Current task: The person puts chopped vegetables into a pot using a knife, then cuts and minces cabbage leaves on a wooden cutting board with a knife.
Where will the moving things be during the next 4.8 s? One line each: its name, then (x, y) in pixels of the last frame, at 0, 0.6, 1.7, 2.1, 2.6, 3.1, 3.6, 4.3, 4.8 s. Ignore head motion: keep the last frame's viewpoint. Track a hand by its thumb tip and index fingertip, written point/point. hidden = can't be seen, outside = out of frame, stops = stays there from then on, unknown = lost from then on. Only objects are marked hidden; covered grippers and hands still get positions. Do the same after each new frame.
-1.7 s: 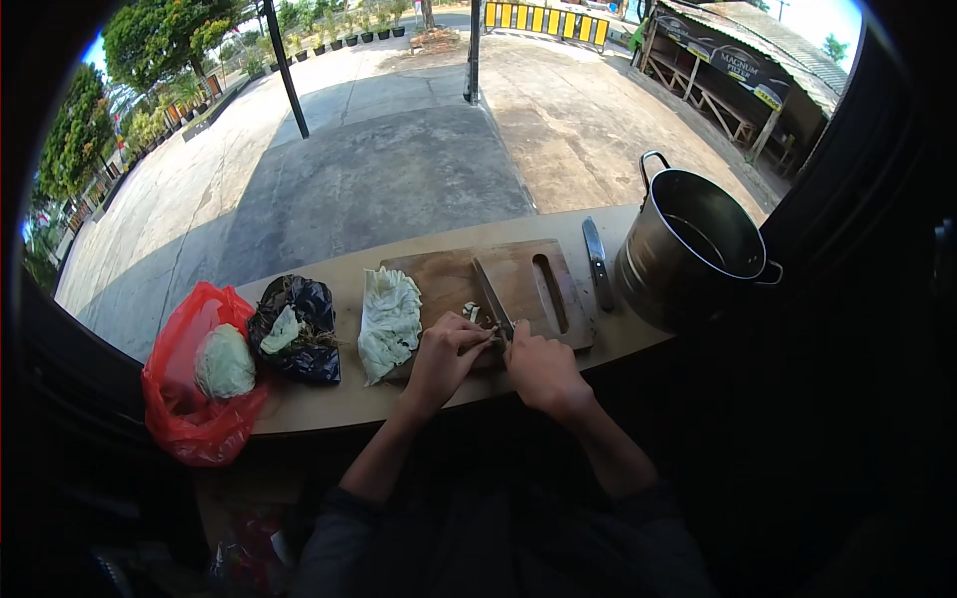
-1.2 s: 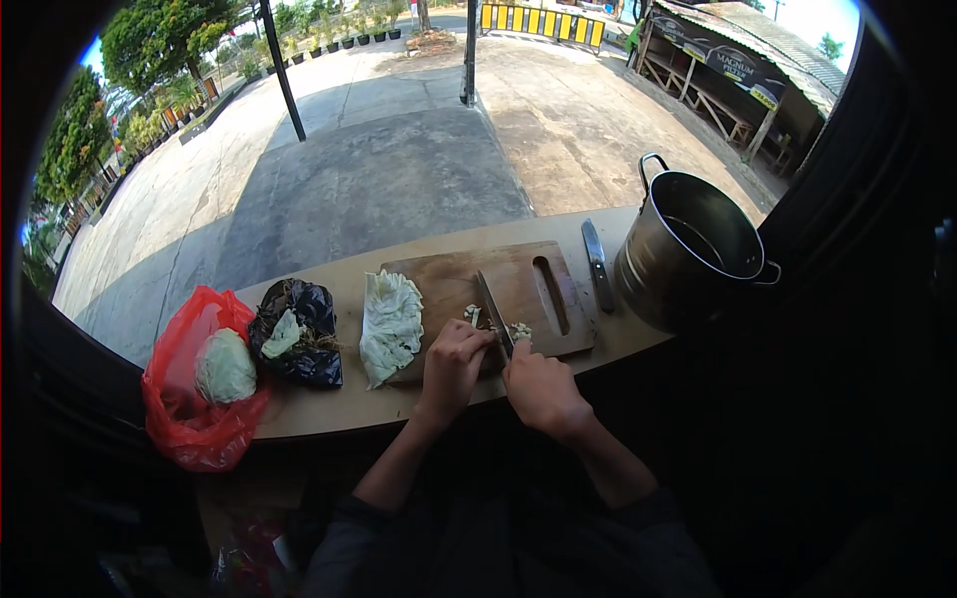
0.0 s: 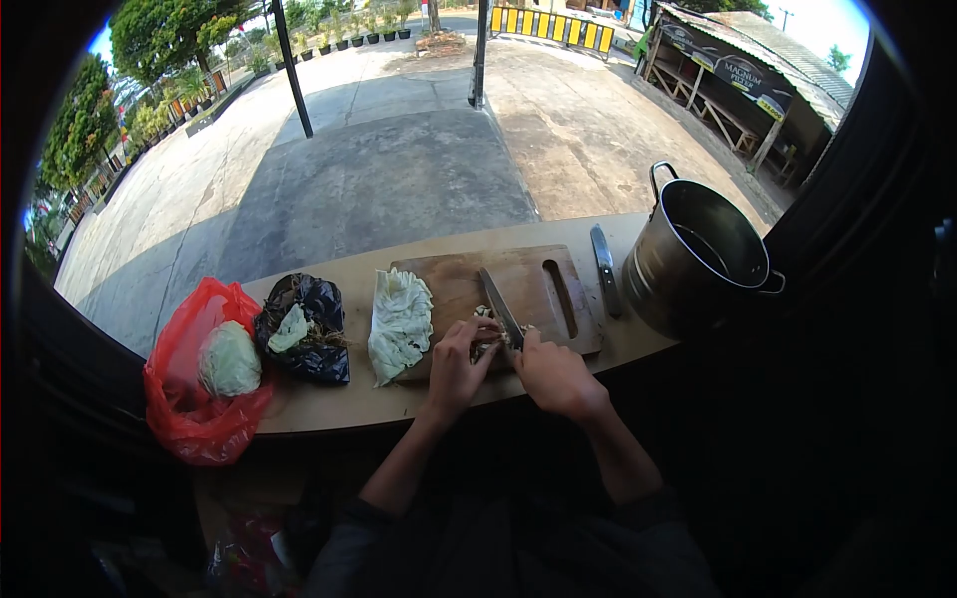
left hand: (496, 344)/(493, 325) (494, 344)/(488, 334) (497, 324)/(493, 312) (494, 352)/(499, 329) (491, 342)/(497, 330) stops

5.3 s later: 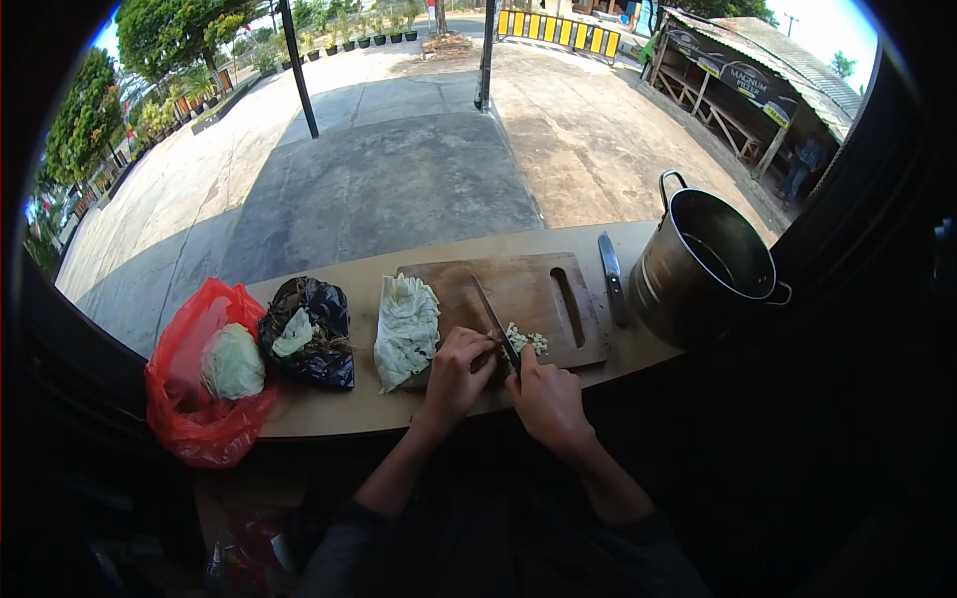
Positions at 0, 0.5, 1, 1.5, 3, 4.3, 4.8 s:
kitchen knife with black handle: (496, 321) (486, 307) (487, 306) (492, 314) (489, 322) (487, 329) (474, 314)
right hand: (509, 372)/(526, 367) (503, 357)/(518, 352) (504, 349)/(520, 345) (510, 356)/(527, 353) (500, 376)/(517, 370) (506, 381)/(522, 372) (496, 357)/(510, 349)

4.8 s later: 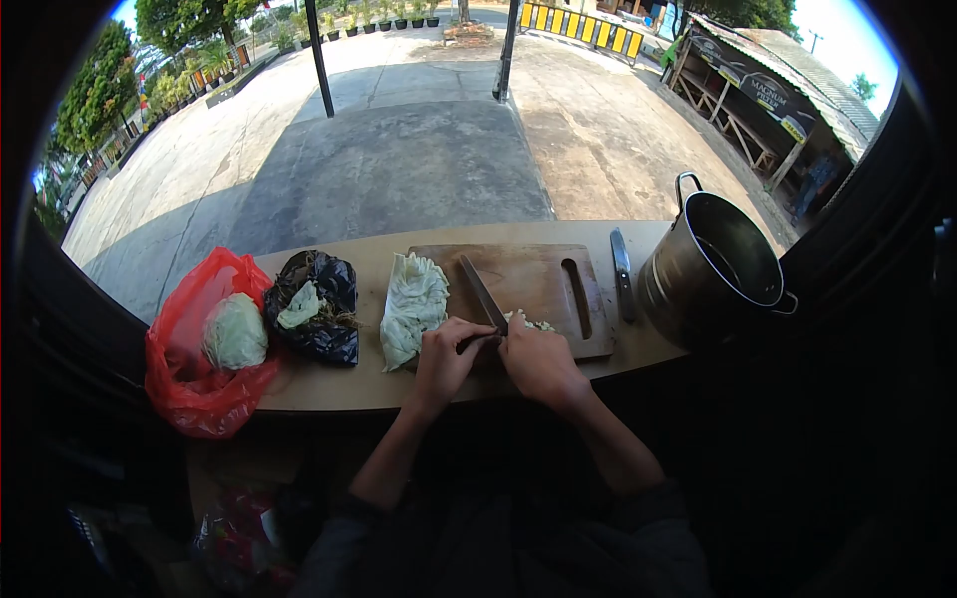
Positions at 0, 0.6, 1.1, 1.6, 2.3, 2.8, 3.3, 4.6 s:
kitchen knife with black handle: (484, 298) (489, 316) (483, 307) (479, 314) (471, 311) (467, 304) (464, 306) (557, 313)
bunch of cut cabbage strips: (495, 333) (484, 333) (484, 335) (478, 331) (471, 335) (471, 336) (468, 335) hidden
left hand: (486, 338)/(488, 325) (478, 346)/(478, 330) (480, 346)/(482, 332) (477, 346)/(472, 325) (464, 340)/(456, 326) (467, 343)/(466, 334) (466, 340)/(461, 333) (502, 350)/(498, 335)
right hand: (503, 342)/(518, 335) (504, 361)/(521, 359) (503, 351)/(516, 348) (495, 366)/(510, 358) (486, 363)/(504, 358) (481, 351)/(498, 347) (475, 355)/(492, 352) (564, 352)/(576, 362)

